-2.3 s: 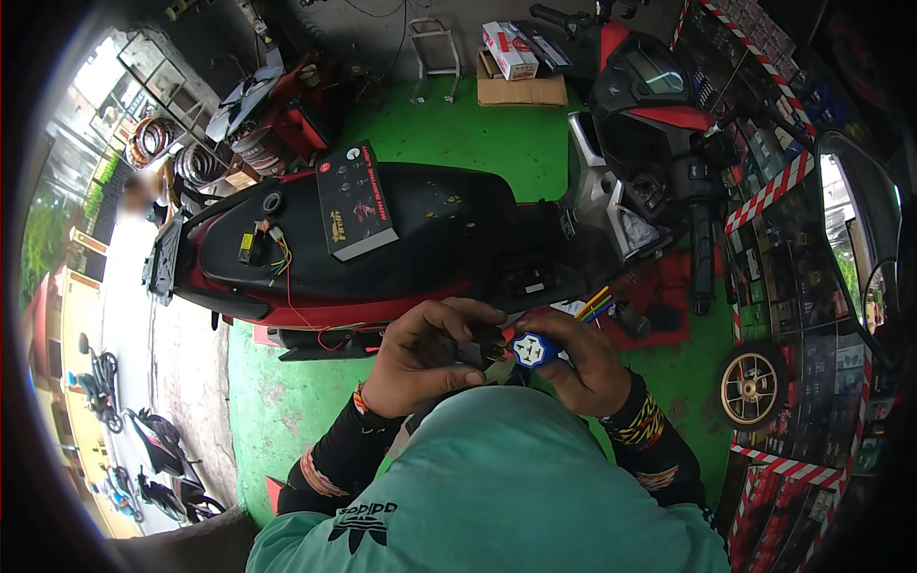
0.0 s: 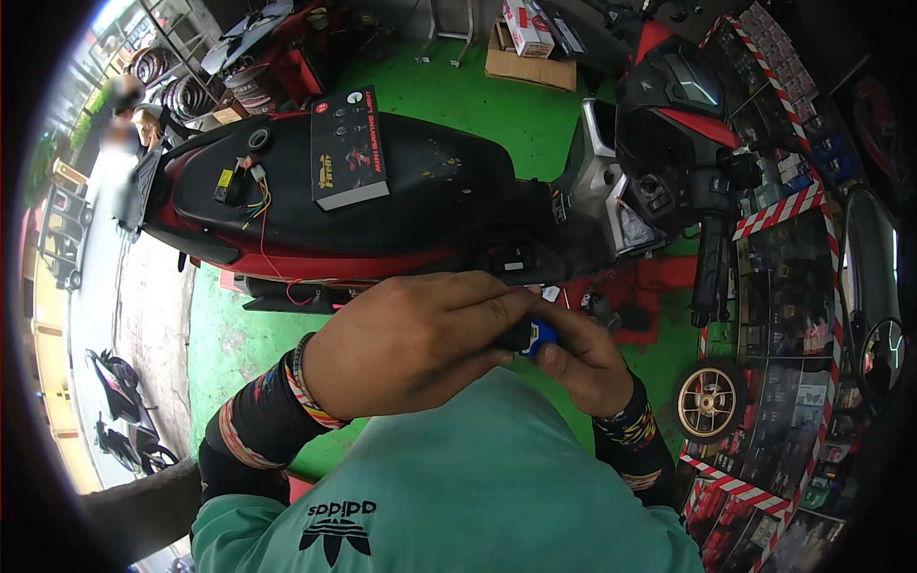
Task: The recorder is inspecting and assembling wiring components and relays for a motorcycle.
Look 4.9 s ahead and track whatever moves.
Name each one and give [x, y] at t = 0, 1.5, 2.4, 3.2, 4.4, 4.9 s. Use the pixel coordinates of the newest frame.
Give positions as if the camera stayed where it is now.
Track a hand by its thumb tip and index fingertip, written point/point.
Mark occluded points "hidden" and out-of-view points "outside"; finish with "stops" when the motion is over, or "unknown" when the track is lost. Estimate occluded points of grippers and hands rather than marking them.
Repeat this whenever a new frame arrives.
black cube relay: [514, 337] [508, 319] [489, 300] [452, 308] [425, 325] [456, 338]
blue relay socket with colored wires: [539, 337] [536, 325] [521, 305] [491, 320] [499, 335] [520, 351]
left hand: [500, 363]/[539, 291] [495, 341]/[524, 296] [481, 329]/[495, 257] [450, 305]/[457, 290] [400, 280]/[447, 315] [439, 309]/[466, 318]
right hand: [540, 352]/[511, 306] [531, 329]/[530, 306] [509, 334]/[529, 289] [487, 353]/[526, 323] [490, 369]/[510, 323] [525, 382]/[509, 327]

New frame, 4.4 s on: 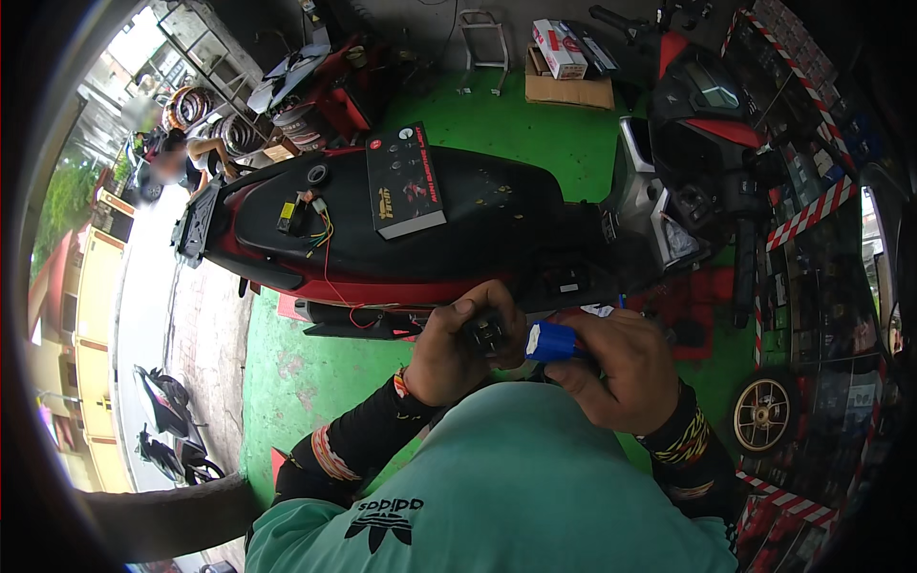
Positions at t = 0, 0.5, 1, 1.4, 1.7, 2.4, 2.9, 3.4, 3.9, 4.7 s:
black cube relay: [484, 335] [513, 344] [538, 332] hidden hidden hidden hidden hidden hidden [509, 339]
blue relay socket with colored wires: [552, 342] [570, 355] [586, 350] [577, 338] [566, 328] [557, 320] [556, 326] [567, 321] [561, 317] [540, 341]
left hand: [462, 296]/[505, 327] [497, 316]/[521, 328] [543, 346]/[536, 321] [544, 329]/[523, 315] [536, 315]/[525, 312] [521, 305]/[534, 319] [527, 311]/[532, 322] [545, 311]/[533, 313] [545, 305]/[534, 308] [514, 357]/[520, 321]
right hand: [544, 372]/[561, 331] [574, 383]/[560, 335] [575, 380]/[582, 331] [569, 360]/[580, 327] [558, 348]/[574, 323] [550, 338]/[572, 315] [550, 344]/[574, 317] [549, 343]/[575, 313] [547, 337]/[577, 309] [554, 365]/[553, 319]

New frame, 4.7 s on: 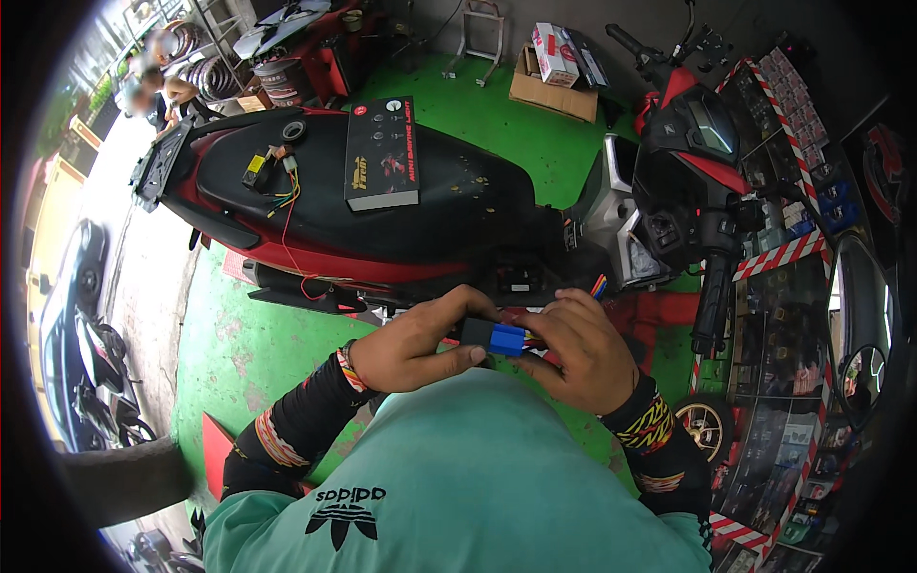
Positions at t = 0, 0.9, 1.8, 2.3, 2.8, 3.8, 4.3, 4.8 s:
black cube relay: [477, 334] [442, 329] [436, 340] [436, 325] hidden hidden hidden [420, 330]
blue relay socket with colored wires: [507, 340] [472, 318] [467, 326] [463, 324] [456, 326] [461, 322] [463, 316] [436, 326]
left hand: [481, 353]/[490, 317] [444, 289]/[481, 321] [447, 299]/[473, 335] [460, 327]/[471, 311] [454, 342]/[471, 311] [464, 339]/[456, 323] [449, 330]/[445, 319] [444, 343]/[447, 317]
right hand: [517, 365]/[523, 320] [547, 328]/[542, 322] [541, 308]/[531, 289] [540, 309]/[546, 284] [516, 327]/[525, 310] [504, 330]/[512, 322] [484, 352]/[478, 341] [509, 332]/[500, 321]

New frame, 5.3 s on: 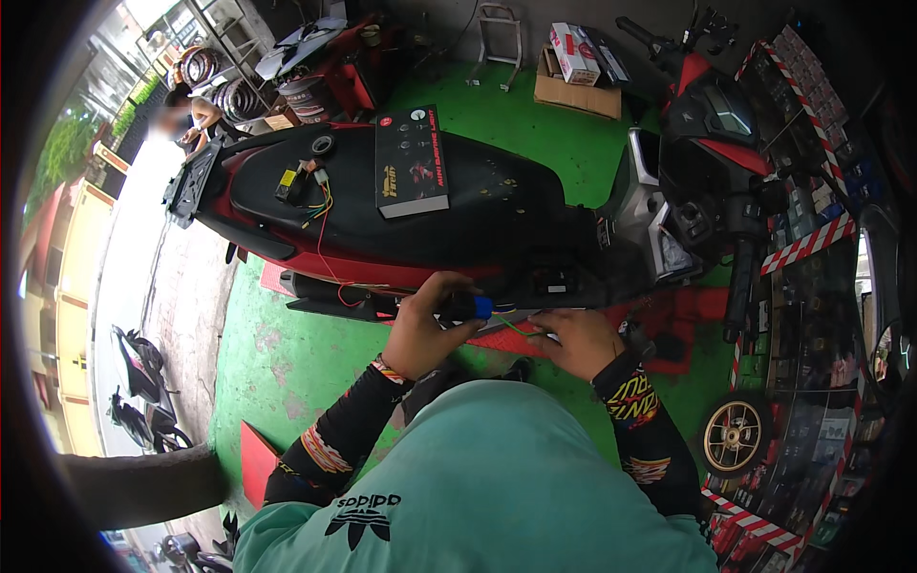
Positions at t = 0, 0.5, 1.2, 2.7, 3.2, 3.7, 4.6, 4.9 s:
black cube relay: [458, 307] [499, 307] [454, 268] [407, 226] [414, 238] [405, 224] [383, 198] [377, 196]
blue relay socket with colored wires: [483, 308] [524, 308] [479, 282] [407, 247] [409, 260] [402, 250] [378, 223] [368, 224]
clear copper-coil relay with white socket and wires: [315, 170] [315, 170] [315, 170] [318, 173] [337, 178] [328, 187] [367, 212] [369, 214]
left hand: [479, 324]/[468, 284] [506, 325]/[508, 289] [467, 296]/[451, 251] [313, 198]/[311, 166] [322, 183]/[328, 162] [311, 201]/[313, 176] [344, 222]/[366, 183] [345, 228]/[362, 187]
right hand: [535, 343]/[535, 321] [512, 339]/[514, 291] [472, 302]/[476, 267] [396, 254]/[412, 228] [393, 267]/[417, 238] [385, 267]/[414, 226] [388, 209]/[373, 206] [378, 215]/[361, 205]

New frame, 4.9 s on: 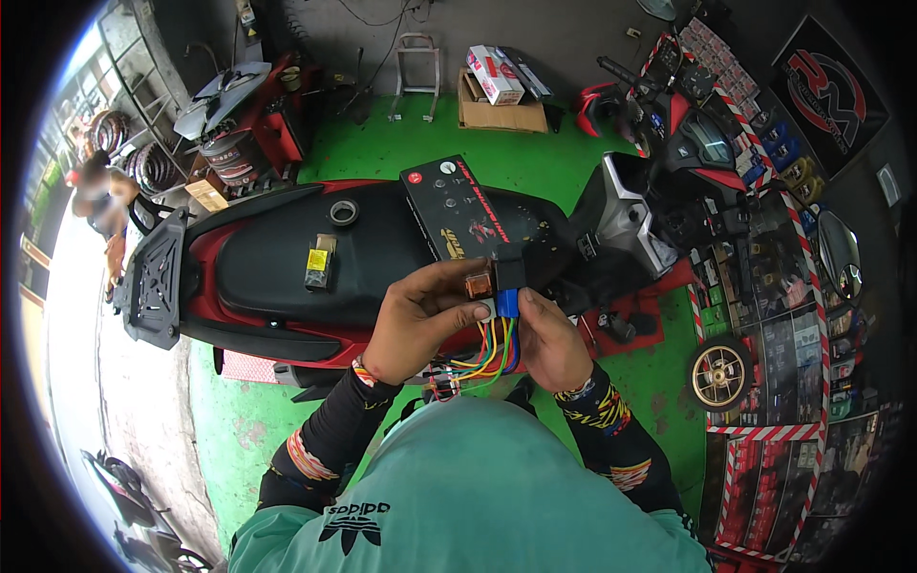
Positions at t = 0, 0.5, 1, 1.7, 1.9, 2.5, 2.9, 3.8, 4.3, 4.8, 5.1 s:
black cube relay: [509, 271] [506, 290] [509, 286] [515, 290] [515, 288] [510, 293] [516, 304] [504, 296] [499, 279] [495, 290] [469, 298]
blue relay socket with colored wires: [507, 302] [506, 320] [509, 313] [509, 320] [508, 319] hidden hidden hidden hidden [470, 301] [445, 314]
clear copper-coil relay with white socket and wires: [479, 289] [476, 301] [480, 303] [482, 309] [479, 312] [475, 308] [480, 323] [483, 324] [484, 296] [488, 308] [464, 319]
left hand: [480, 312]/[478, 263] [482, 323]/[487, 281] [485, 321]/[492, 281] [490, 333]/[491, 294] [486, 329]/[489, 289] [490, 334]/[473, 279] [491, 343]/[489, 307] [482, 344]/[488, 303] [485, 317]/[487, 286] [478, 351]/[476, 278] [465, 346]/[453, 287]
right hand: [525, 291]/[479, 283] [521, 306]/[486, 293] [520, 307]/[520, 284] [523, 312]/[531, 288] [521, 314]/[528, 294] [518, 321]/[526, 301] [521, 328]/[532, 310] [478, 349]/[527, 276] [479, 315]/[505, 270] [485, 325]/[499, 278] [471, 338]/[475, 285]

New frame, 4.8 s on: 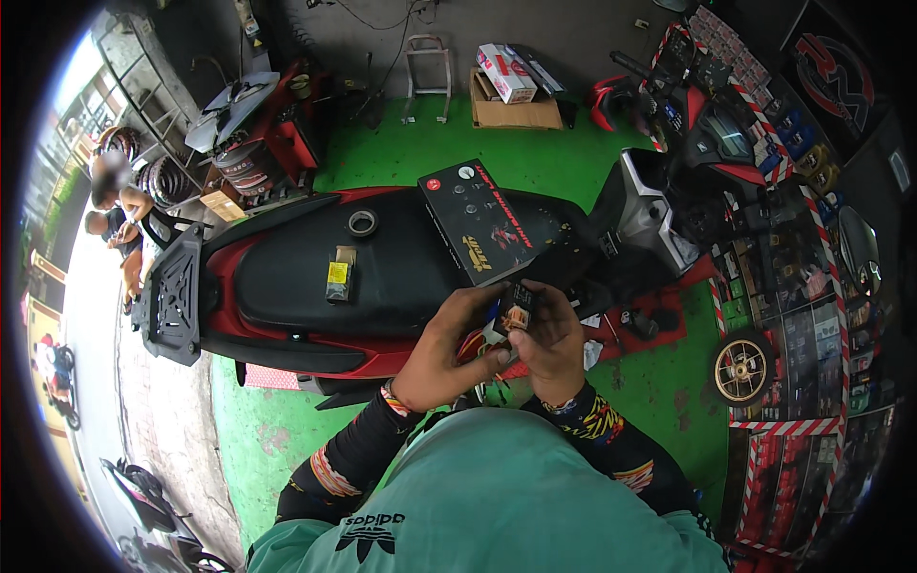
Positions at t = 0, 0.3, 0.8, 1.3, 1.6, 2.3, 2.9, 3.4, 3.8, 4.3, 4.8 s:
black cube relay: [521, 298] [495, 307] [435, 314] [346, 335] [346, 341] [505, 348] [594, 371] [623, 388] [637, 376] [648, 375] [619, 323]
blue relay socket with colored wires: [496, 311] [471, 324] [414, 333] [337, 362] [334, 367] [473, 352] [565, 376] [598, 392] [613, 383] [624, 376] [599, 334]
clear copper-coil relay with white socket and wires: [516, 319] [496, 331] [441, 335] [355, 359] [354, 365] [497, 377] [581, 400] [610, 415] [628, 402] [635, 398] [621, 347]
roll of black electrical tape: [362, 223] [362, 223] [362, 223] [361, 222] [376, 225] [523, 312] [632, 348] [674, 342] [678, 348] [663, 350] [661, 320]
left hand: [505, 361]/[502, 288] [492, 357]/[478, 297] [444, 361]/[423, 312] [365, 378]/[341, 342] [362, 383]/[336, 343] [491, 398]/[494, 332] [573, 418]/[589, 357] [605, 432]/[616, 375] [617, 416]/[631, 366] [627, 421]/[645, 366] [618, 370]/[609, 320]
right hand: [511, 334]/[525, 286] [499, 348]/[501, 293] [447, 353]/[435, 295] [372, 242]/[372, 221] [387, 246]/[386, 225] [529, 350]/[526, 286] [623, 371]/[624, 327] [661, 355]/[657, 321] [678, 327]/[673, 324] [667, 322]/[663, 313] [678, 337]/[675, 332]

